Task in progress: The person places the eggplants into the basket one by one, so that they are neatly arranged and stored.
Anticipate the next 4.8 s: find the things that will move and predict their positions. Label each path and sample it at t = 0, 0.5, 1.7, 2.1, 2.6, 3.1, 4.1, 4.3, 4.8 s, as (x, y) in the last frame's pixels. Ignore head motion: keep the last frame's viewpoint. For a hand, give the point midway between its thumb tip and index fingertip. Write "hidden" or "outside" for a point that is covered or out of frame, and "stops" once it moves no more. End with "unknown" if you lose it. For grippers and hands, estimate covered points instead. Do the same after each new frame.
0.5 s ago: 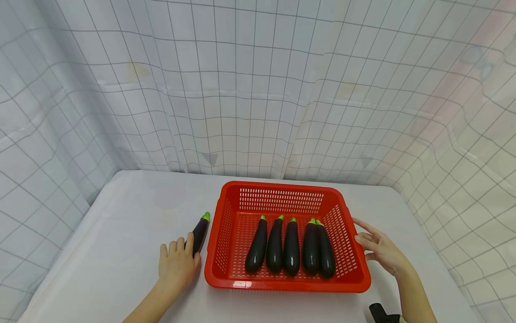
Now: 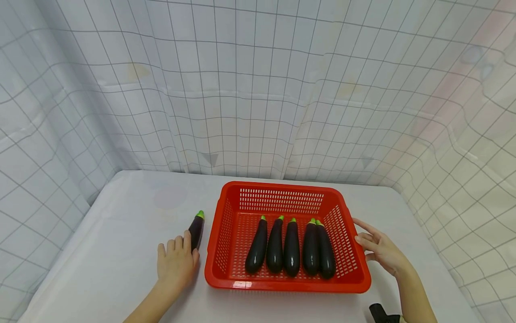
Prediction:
dark purple eggplant: (193, 237) (193, 222) (219, 208) (233, 216) (240, 223) (242, 227) (241, 237) stops
left hand: (184, 240) (184, 227) (212, 216) (227, 223) (235, 230) (238, 233) (240, 240) stops

